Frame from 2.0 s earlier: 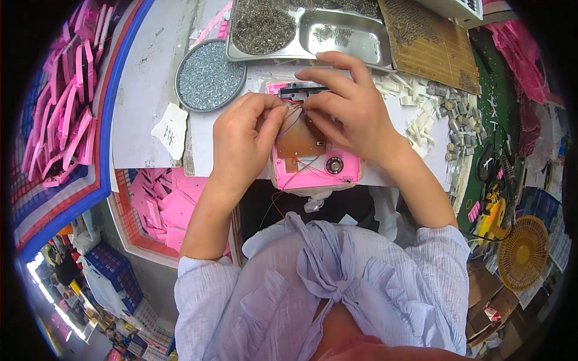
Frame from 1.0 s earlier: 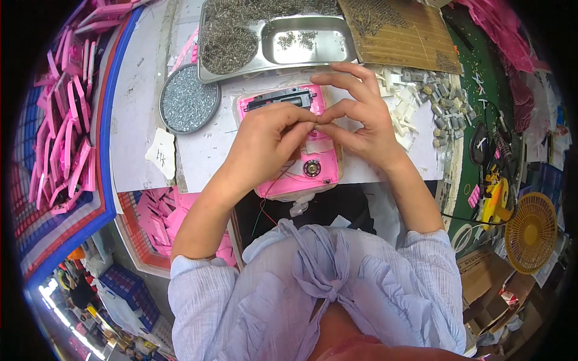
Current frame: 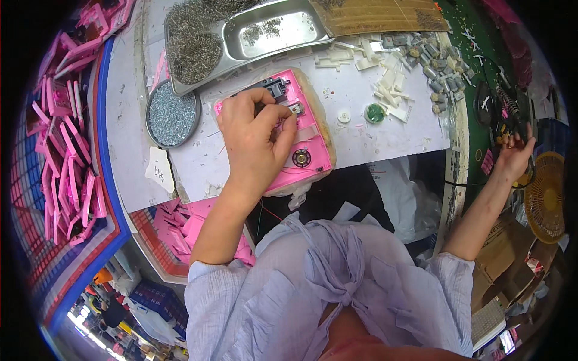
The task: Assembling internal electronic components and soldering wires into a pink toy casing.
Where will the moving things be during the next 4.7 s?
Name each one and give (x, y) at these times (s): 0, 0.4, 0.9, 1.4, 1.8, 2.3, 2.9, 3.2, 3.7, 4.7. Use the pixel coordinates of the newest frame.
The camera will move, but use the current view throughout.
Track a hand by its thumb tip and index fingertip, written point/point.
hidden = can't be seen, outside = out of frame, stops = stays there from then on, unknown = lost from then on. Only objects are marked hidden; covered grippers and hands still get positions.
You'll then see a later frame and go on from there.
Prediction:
black soldering iron: (517, 132) (476, 160) (358, 137) (363, 141) (355, 138) (368, 130) (349, 126) (349, 128) (353, 133) (383, 135)
right hand: (530, 141)/(523, 128) (480, 164)/(481, 156) (355, 156)/(364, 139) (358, 159)/(371, 142) (352, 157)/(363, 140) (363, 150)/(376, 133) (349, 150)/(358, 132) (345, 149)/(355, 133) (348, 150)/(359, 137) (375, 150)/(391, 134)

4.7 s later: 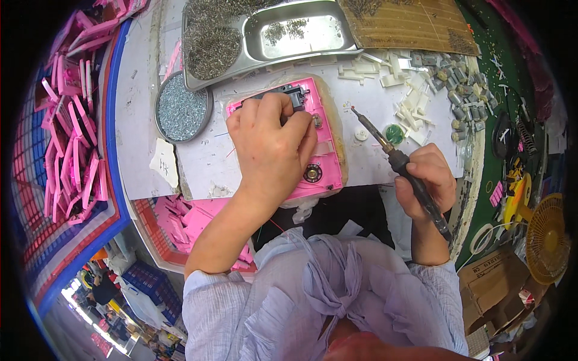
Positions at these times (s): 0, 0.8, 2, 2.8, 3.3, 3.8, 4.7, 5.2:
black soldering iron: (406, 171) (401, 166) (300, 96) (297, 96) (303, 96) (312, 128) (344, 160) (345, 160)
right hand: (390, 176)/(410, 163) (386, 171)/(403, 158) (290, 119)/(273, 77) (281, 120)/(269, 76) (283, 119)/(276, 74) (299, 150)/(289, 122) (339, 159)/(327, 150) (339, 163)/(332, 149)

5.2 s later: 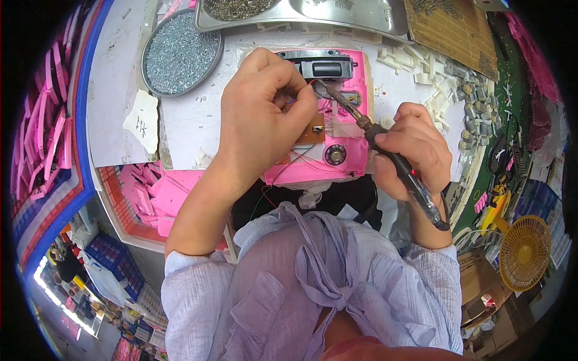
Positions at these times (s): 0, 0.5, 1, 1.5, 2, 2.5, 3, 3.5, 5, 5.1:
black soldering iron: (387, 149) (393, 150) (390, 142) (387, 139) (408, 150) (438, 155) (456, 165) (485, 202) (430, 189) (429, 188)
left hand: (304, 89)/(296, 92) (303, 89)/(296, 92) (304, 87)/(298, 92) (303, 90)/(296, 94) (304, 88)/(297, 94) (308, 89)/(302, 94) (305, 115)/(315, 63) (333, 132)/(338, 119) (324, 144)/(332, 135) (324, 144)/(332, 135)
right hand: (375, 150)/(381, 135) (377, 148)/(383, 134) (372, 141)/(377, 126) (374, 138)/(381, 118) (389, 153)/(405, 131) (410, 157)/(426, 135) (423, 160)/(439, 140) (434, 174)/(454, 156) (394, 185)/(394, 168) (394, 185)/(394, 168)

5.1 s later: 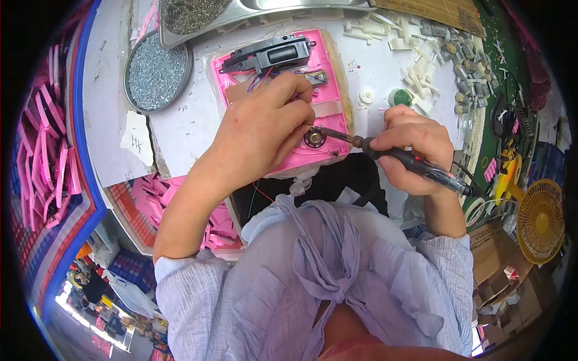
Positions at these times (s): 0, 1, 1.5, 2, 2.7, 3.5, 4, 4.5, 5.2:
black soldering iron: (394, 154) (413, 153) (403, 153) (470, 159) (535, 174) (532, 146) stops
left hand: (303, 129)/(307, 118) (304, 132)/(310, 121) (304, 132)/(313, 122) (299, 134)/(308, 124) (286, 128)/(295, 121) (275, 141)/(298, 125) (272, 92)/(287, 78) (294, 87)/(305, 70) (310, 87)/(319, 77)
right hand: (382, 160)/(378, 142) (396, 163)/(396, 146) (384, 162)/(383, 143) (469, 157)/(469, 135) (528, 144)/(528, 144) (315, 146)/(320, 137) (329, 76)/(341, 72) (329, 79)/(338, 81) unknown

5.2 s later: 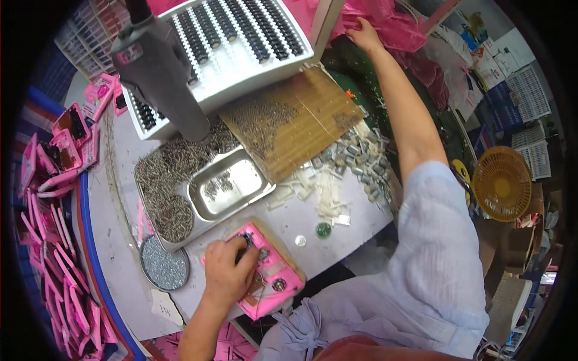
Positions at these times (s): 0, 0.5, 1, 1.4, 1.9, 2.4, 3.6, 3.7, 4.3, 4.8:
pink plastic casing cover: hidden (377, 33) (246, 257) (245, 269) (248, 268) (245, 271) stops
left hand: (254, 257)/(255, 252) (239, 263)/(241, 252) (238, 287)/(198, 260) (239, 291)/(205, 269) (240, 298)/(215, 282) (159, 281)/(156, 282) (229, 291)/(228, 288) (235, 296)/(237, 292) (256, 305)/(257, 301) (248, 268)/(244, 265)
right hand: (350, 27)/(356, 18) (391, 41)/(388, 43) (287, 263)/(278, 239) (285, 271)/(265, 251) (287, 275)/(260, 260) (271, 268)/(270, 266) (256, 277)/(255, 270) (260, 288)/(258, 281) (271, 304)/(261, 299) (238, 227)/(234, 221)

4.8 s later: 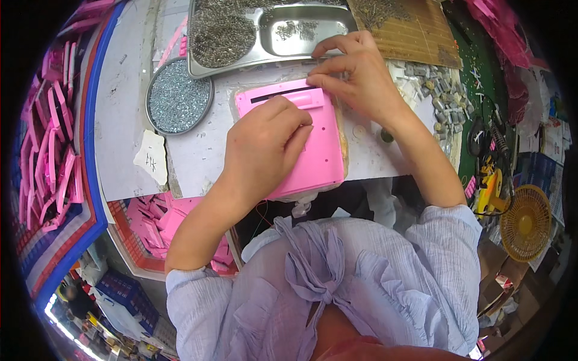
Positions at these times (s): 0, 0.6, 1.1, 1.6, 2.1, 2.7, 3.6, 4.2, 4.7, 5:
gray electric screwdriver: hidden hidden hidden hidden (494, 133) (472, 226) (444, 221) (427, 172) (412, 55) (388, 10)
left hand: (306, 130)/(305, 123) (322, 154)/(323, 150) (279, 151)/(290, 138) (171, 98)/(166, 98) (267, 142)/(263, 148) (309, 174)/(317, 167) (303, 162)/(297, 161) (305, 164)/(300, 162) (304, 168)/(300, 166) (304, 166)/(301, 161)
right hand: (317, 81)/(315, 73) (364, 87)/(362, 68) (373, 48)/(370, 38) unknown

